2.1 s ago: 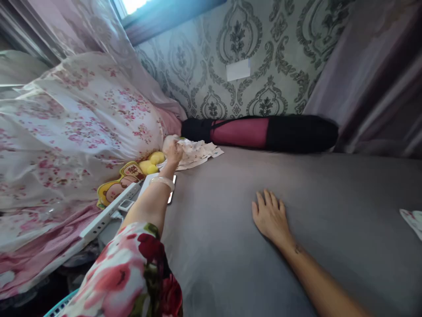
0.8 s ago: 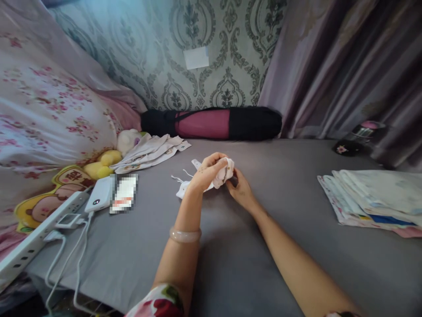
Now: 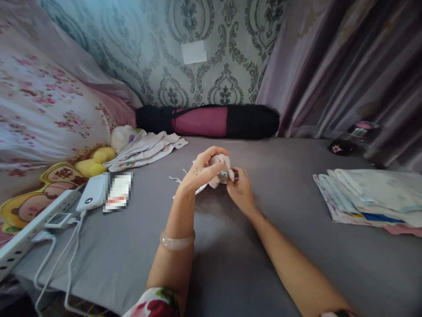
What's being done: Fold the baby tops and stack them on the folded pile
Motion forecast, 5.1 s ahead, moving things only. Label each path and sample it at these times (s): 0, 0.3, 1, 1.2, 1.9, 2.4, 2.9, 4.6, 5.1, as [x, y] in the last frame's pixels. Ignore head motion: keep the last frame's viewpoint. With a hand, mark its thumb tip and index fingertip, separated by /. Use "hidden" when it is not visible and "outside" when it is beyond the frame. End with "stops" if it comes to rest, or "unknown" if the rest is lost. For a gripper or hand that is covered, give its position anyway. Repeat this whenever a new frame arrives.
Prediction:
white baby top with cartoon print: [215, 174] [228, 167] [247, 186] [247, 187] [246, 188] [254, 178] [259, 177] [240, 156] [237, 151]
left hand: [219, 168]/[228, 156] [214, 161]/[222, 154] [234, 175]/[240, 174] [233, 175]/[240, 173] [245, 170]/[246, 173] [234, 161]/[234, 164] [243, 174]/[243, 173] [204, 116]/[205, 120] [204, 120]/[205, 123]
right hand: [228, 176]/[228, 170] [258, 161]/[252, 156] [267, 183]/[266, 184] [258, 179]/[251, 174] [249, 179]/[244, 173] [269, 161]/[270, 163] [274, 158]/[273, 161] [288, 107]/[282, 116] [278, 119]/[274, 125]

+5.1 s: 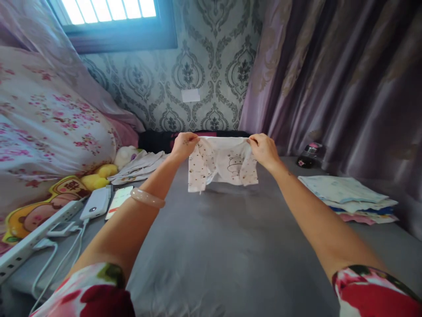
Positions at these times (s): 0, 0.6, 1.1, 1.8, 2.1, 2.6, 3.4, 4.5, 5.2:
white baby top with cartoon print: [223, 160] [224, 165] [215, 202] [219, 214] [219, 211] [216, 195] [217, 191] stops
left hand: [199, 139]/[199, 141] [192, 141]/[195, 143] [185, 156]/[185, 159] [204, 184]/[204, 184] [206, 180]/[205, 181] [208, 170]/[205, 170] [178, 179]/[172, 180] [171, 184]/[165, 185] [166, 178]/[166, 179]
right hand: [247, 139]/[246, 142] [254, 141]/[249, 143] [240, 157]/[243, 160] [230, 184]/[230, 185] [228, 181]/[229, 182] [226, 171]/[228, 171] [251, 189]/[254, 191] [260, 180]/[257, 178] [197, 178]/[200, 173]

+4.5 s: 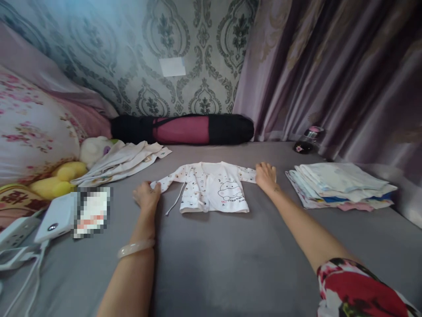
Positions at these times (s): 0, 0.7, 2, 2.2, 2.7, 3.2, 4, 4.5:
left hand: [158, 183]/[151, 184] [152, 176]/[152, 177] [190, 177]/[191, 172] [189, 177]/[191, 172] [203, 200]/[208, 198] [207, 207]/[204, 204] [217, 210]/[217, 208] [183, 199]/[182, 200]
right hand: [260, 172]/[256, 169] [189, 174]/[192, 167] [230, 171]/[230, 165] [229, 172]/[229, 165] [209, 200]/[210, 195] [212, 201]/[213, 201] [211, 190]/[209, 193] [218, 194]/[215, 198]

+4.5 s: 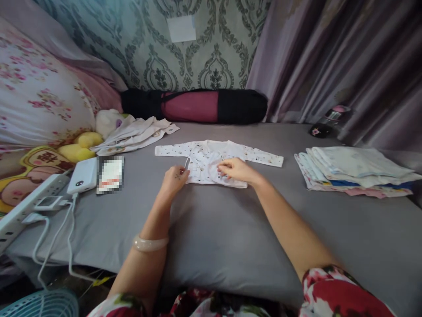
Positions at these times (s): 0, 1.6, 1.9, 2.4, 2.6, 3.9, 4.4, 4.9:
left hand: [188, 171]/[187, 173] [194, 172]/[195, 171] [198, 176]/[192, 168] [204, 173]/[202, 168] [208, 176]/[204, 166] [211, 176]/[216, 177] [210, 177]/[216, 179] [214, 176]/[213, 181]
right hand: [221, 169]/[218, 173] [206, 147]/[210, 144] [214, 148]/[214, 147] [200, 149]/[199, 146] [194, 151]/[198, 144] [219, 152]/[216, 151] [218, 153]/[217, 152] [218, 158]/[219, 150]

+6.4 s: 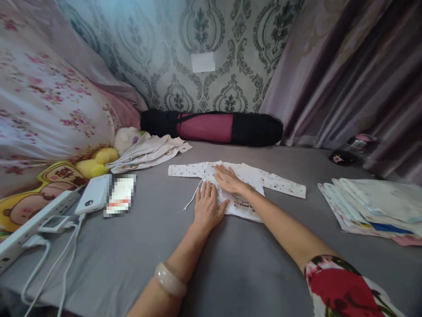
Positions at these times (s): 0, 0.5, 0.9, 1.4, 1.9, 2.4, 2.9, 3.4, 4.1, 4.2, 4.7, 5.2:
left hand: [227, 200]/[216, 185] [226, 201]/[215, 187] [203, 186]/[205, 183] [201, 196]/[199, 193] [193, 194]/[190, 195] [201, 170]/[201, 172] [237, 185]/[241, 181] [246, 191]/[243, 182] [250, 184]/[244, 182] [251, 183]/[248, 180] [262, 181]/[260, 173] [266, 186]/[260, 171]
right hand: [216, 174]/[215, 167] [214, 167]/[215, 160] [221, 160]/[220, 154] [227, 203]/[229, 189] [232, 199]/[233, 186] unknown

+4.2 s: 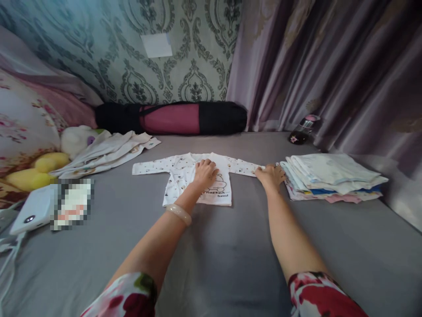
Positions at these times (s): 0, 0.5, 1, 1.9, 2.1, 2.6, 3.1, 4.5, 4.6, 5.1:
left hand: [217, 170]/[215, 167] [228, 167]/[227, 160] [231, 171]/[228, 158] [198, 177]/[196, 166] [189, 182]/[186, 173] [184, 180]/[185, 176] [180, 180]/[185, 177] [187, 181]/[192, 178] [187, 181]/[192, 178] [196, 186]/[197, 179]
right hand: [260, 169]/[268, 169] [261, 158]/[262, 158] [258, 154]/[260, 154] [253, 152]/[255, 152] [245, 145]/[247, 145] [208, 151]/[206, 152] [190, 164]/[198, 158] unknown

